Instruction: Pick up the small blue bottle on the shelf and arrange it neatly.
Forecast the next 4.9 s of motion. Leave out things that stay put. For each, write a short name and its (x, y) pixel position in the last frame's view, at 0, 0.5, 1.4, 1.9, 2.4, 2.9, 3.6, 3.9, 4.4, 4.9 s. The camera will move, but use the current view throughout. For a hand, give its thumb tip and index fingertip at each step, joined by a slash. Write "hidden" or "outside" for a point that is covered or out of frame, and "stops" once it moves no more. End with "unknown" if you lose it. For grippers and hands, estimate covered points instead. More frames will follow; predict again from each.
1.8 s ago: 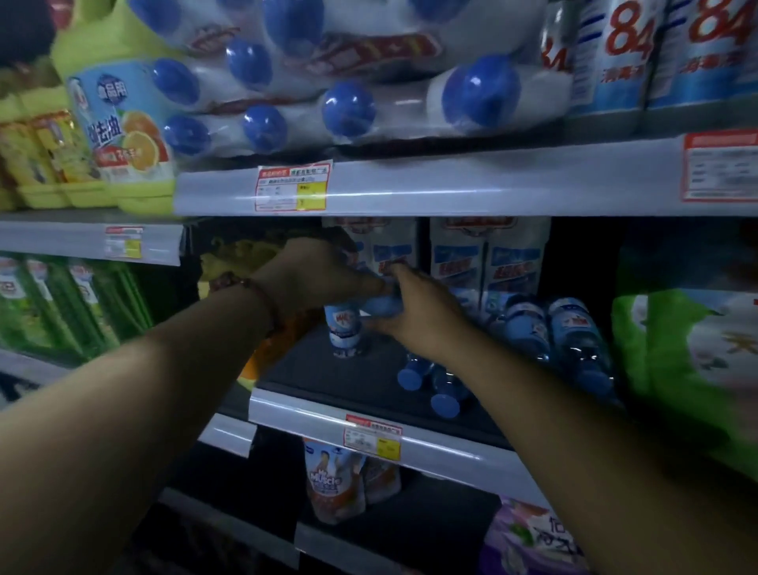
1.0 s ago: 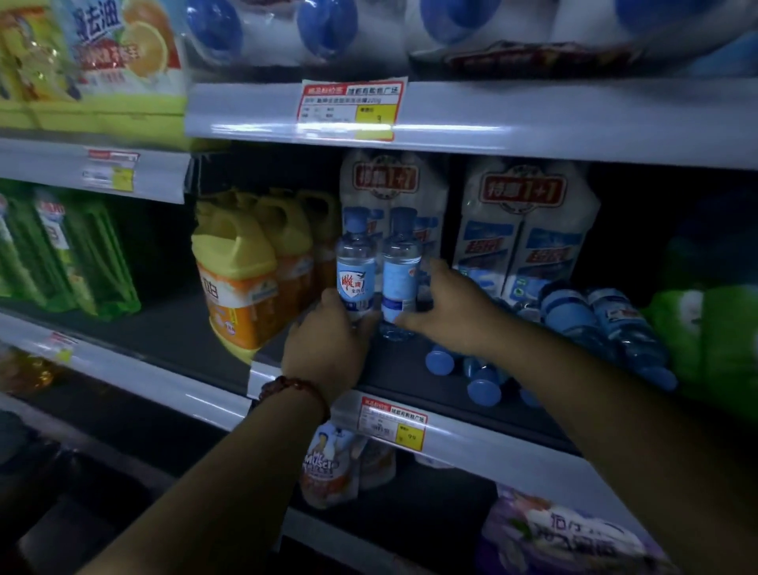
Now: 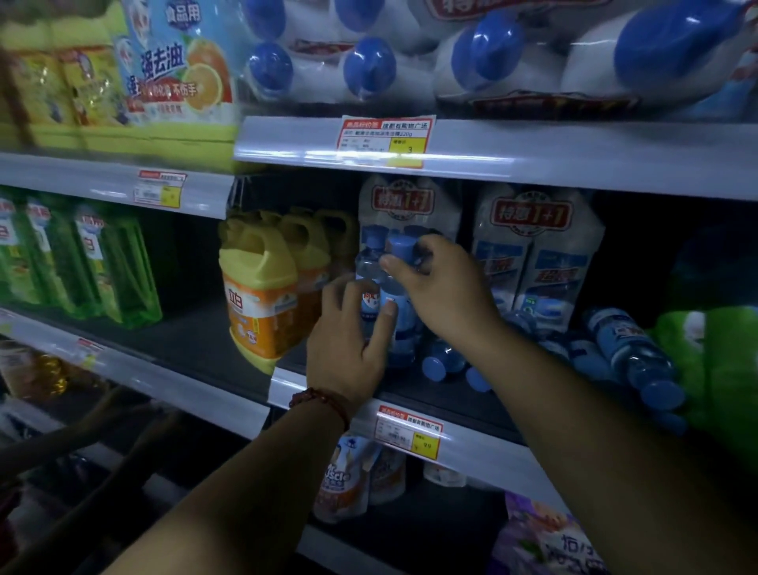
small blue bottle: (444, 358) (442, 352) (442, 311) stops
small blue bottle: hidden hidden (493, 357) (485, 343) (484, 320) stops
small blue bottle: hidden (578, 430) (578, 430) (578, 430) (578, 430) (574, 409) (546, 325) (540, 320) stops
small blue bottle: hidden hidden hidden hidden (618, 411) (618, 411) (618, 411) (606, 395) (594, 346) (567, 346)
small blue bottle: hidden hidden hidden hidden hidden hidden (668, 405) (668, 405) (668, 405) (611, 387)
left hand: (393, 303)/(378, 292) (416, 324)/(370, 289) (413, 323)/(371, 289) (412, 323)/(371, 291) (411, 323)/(374, 290) (412, 320)/(374, 292) (411, 320)/(375, 293) (412, 319)/(376, 294) (414, 318)/(375, 293) (419, 318)/(376, 293)
right hand: (382, 253)/(395, 253) (438, 372)/(417, 337) (465, 314)/(463, 300) (472, 357)/(455, 338) (477, 261)/(484, 283) (560, 423)/(511, 376) (561, 345)/(548, 315) (602, 423)/(557, 410) (578, 281)/(618, 312) (620, 431)/(568, 367)

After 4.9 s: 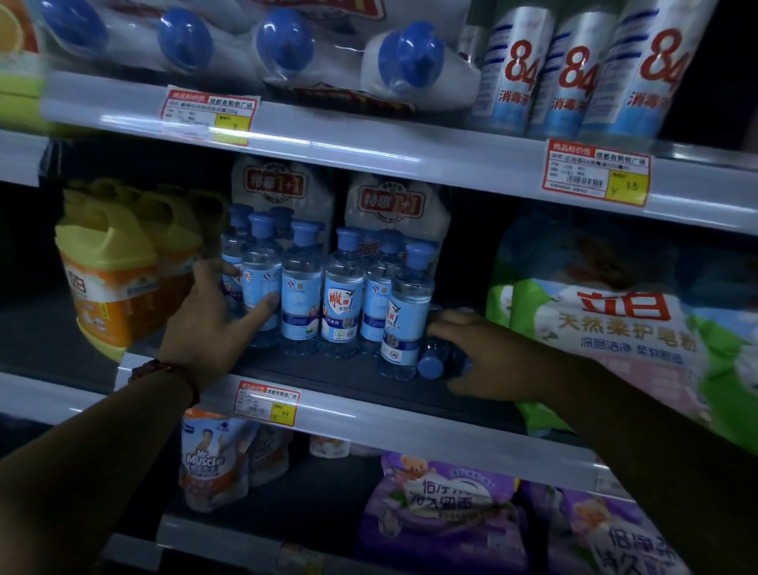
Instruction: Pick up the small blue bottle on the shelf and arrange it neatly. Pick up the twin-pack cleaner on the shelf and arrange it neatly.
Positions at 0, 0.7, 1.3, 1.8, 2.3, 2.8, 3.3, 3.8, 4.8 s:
small blue bottle: (261, 280) (261, 280) (264, 279) (265, 282) (326, 291) (342, 272) hidden hidden hidden
small blue bottle: (301, 288) (301, 288) (301, 288) (304, 293) (355, 312) (356, 313) (398, 321) (406, 324) (406, 324)
small blue bottle: (406, 312) (406, 312) (406, 312) (406, 312) (401, 323) (401, 322) (445, 322) stops
small blue bottle: (441, 347) (430, 304) (430, 300) (426, 304) (428, 301) (431, 299) (480, 304) (498, 314) hidden
small blue bottle: (451, 304) (451, 304) (471, 299) (446, 290) hidden hidden hidden hidden hidden
white twin-pack cleaner: (332, 9) (332, 9) (332, 9) (332, 9) (332, 9) (332, 9) (332, 9) (332, 9) outside
left hand: (278, 295)/(238, 272) (278, 299)/(237, 275) (280, 299)/(235, 255) (306, 332)/(277, 257) (356, 351)/(349, 279) (335, 242)/(378, 261) (390, 263)/(430, 287) (381, 292)/(366, 269) (255, 4)/outside
right hand: (448, 383)/(414, 335) (424, 269)/(442, 294) (461, 285)/(474, 288) (450, 249)/(439, 269) (402, 344)/(449, 267) (390, 352)/(450, 259) (423, 344)/(468, 278) (452, 350)/(487, 272) (416, 30)/outside

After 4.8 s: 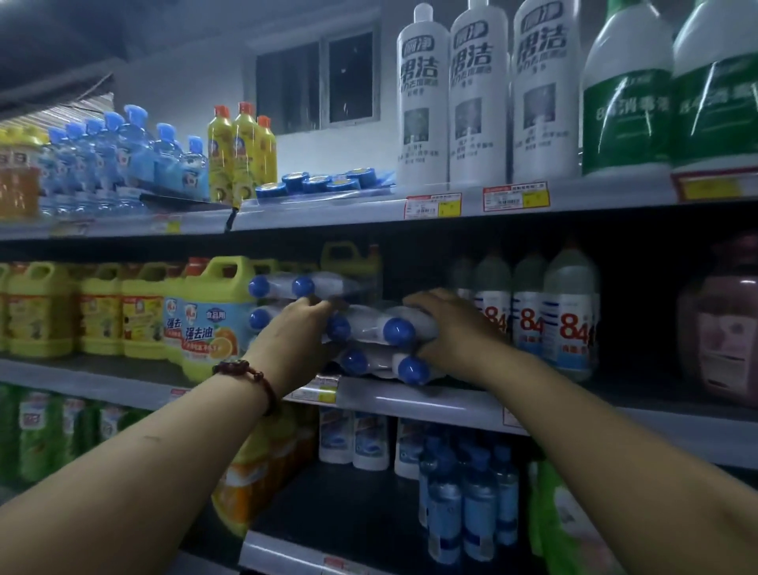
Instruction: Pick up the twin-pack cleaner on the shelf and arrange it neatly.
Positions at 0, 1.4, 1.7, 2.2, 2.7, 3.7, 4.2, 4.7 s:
white twin-pack cleaner: (381, 325) outside outside outside outside (340, 439) (343, 429) (340, 426)
left hand: (341, 342)/(343, 304) (211, 539)/(213, 490) outside outside outside (330, 457)/(321, 435) (331, 465)/(317, 461) (319, 471)/(320, 457)
right hand: (416, 348)/(398, 305) outside/(360, 547) outside outside outside (360, 462)/(371, 448) (362, 479)/(382, 455) (365, 484)/(377, 453)

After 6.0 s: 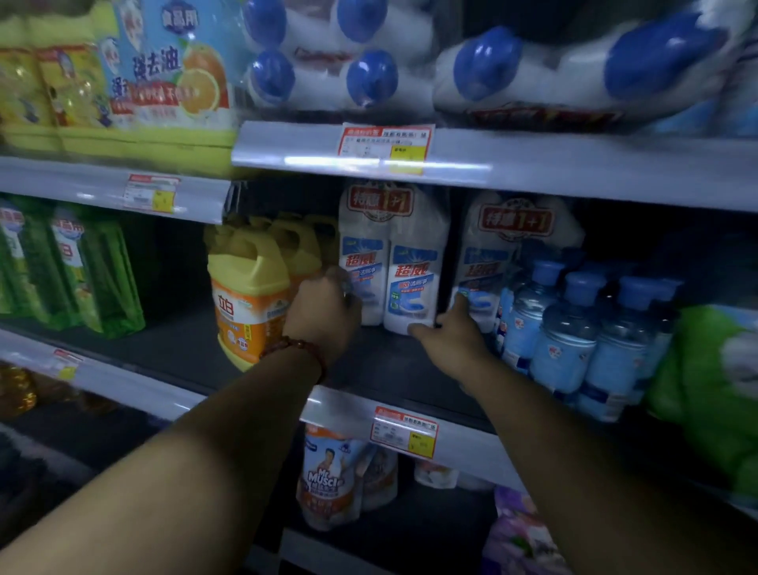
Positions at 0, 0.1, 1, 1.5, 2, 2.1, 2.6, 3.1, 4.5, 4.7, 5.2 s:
white twin-pack cleaner: (574, 73) (574, 73) (508, 106) (505, 99) outside outside outside (185, 527) (396, 285) (399, 282) (382, 269)
left hand: (355, 292)/(349, 276) (368, 287)/(358, 259) (496, 93)/outside (489, 60)/(484, 9) unknown
right hand: (411, 326)/(440, 296) (415, 321)/(434, 291) (661, 128)/(656, 41) (637, 90)/(615, 36) unknown

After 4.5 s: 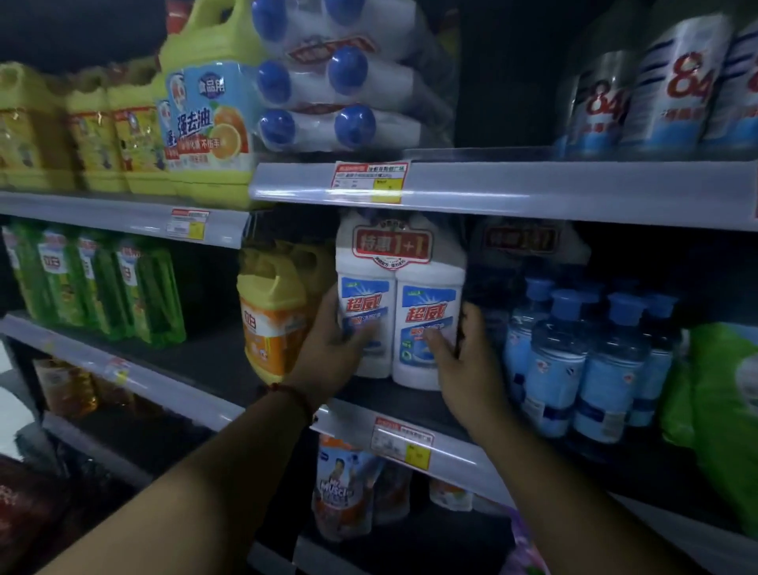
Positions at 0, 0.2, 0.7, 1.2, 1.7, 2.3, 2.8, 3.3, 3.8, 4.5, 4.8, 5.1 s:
white twin-pack cleaner: (398, 302) (401, 300) (389, 287) (389, 285) (391, 300) (391, 300) (391, 300) (391, 300) (391, 300) (391, 300) (391, 300) hidden
white twin-pack cleaner: (338, 24) (338, 24) (338, 24) (338, 24) (338, 24) (338, 24) (338, 24) (334, 29) outside outside (319, 18) (242, 311)
left hand: (375, 324)/(362, 294) (388, 349)/(358, 308) (371, 329)/(349, 329) (376, 331)/(349, 333) (391, 344)/(383, 344) (398, 284)/(378, 262) (202, 6)/outside (254, 33)/(251, 41) outside outside outside (131, 167)/(198, 235)
right hand: (427, 331)/(446, 305) (417, 355)/(452, 304) (417, 351)/(436, 349) (413, 353)/(443, 338) (424, 348)/(436, 318) (469, 284)/(464, 232) (436, 28)/(423, 1) (400, 36)/(376, 18) outside outside outside (337, 207)/(324, 200)

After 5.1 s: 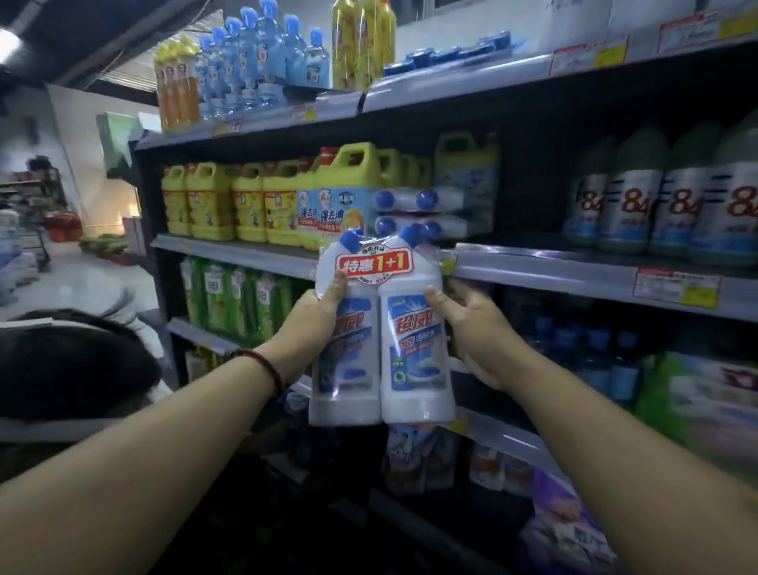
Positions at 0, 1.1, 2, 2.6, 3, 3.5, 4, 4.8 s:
white twin-pack cleaner: (380, 330) (432, 337) (441, 324) (439, 323) (437, 323) stops
left hand: (345, 271)/(363, 295) (417, 289)/(418, 307) (432, 368)/(404, 325) (427, 374)/(407, 327) (428, 376)/(407, 332) (418, 370)/(407, 348) (391, 303)/(383, 286) (383, 204)/(387, 184)
right hand: (426, 288)/(418, 281) (466, 307)/(469, 306) (460, 367)/(475, 363) (455, 366)/(471, 364) (454, 366)/(470, 362) (458, 364)/(475, 364) (456, 314)/(461, 287) (469, 212)/(447, 181)

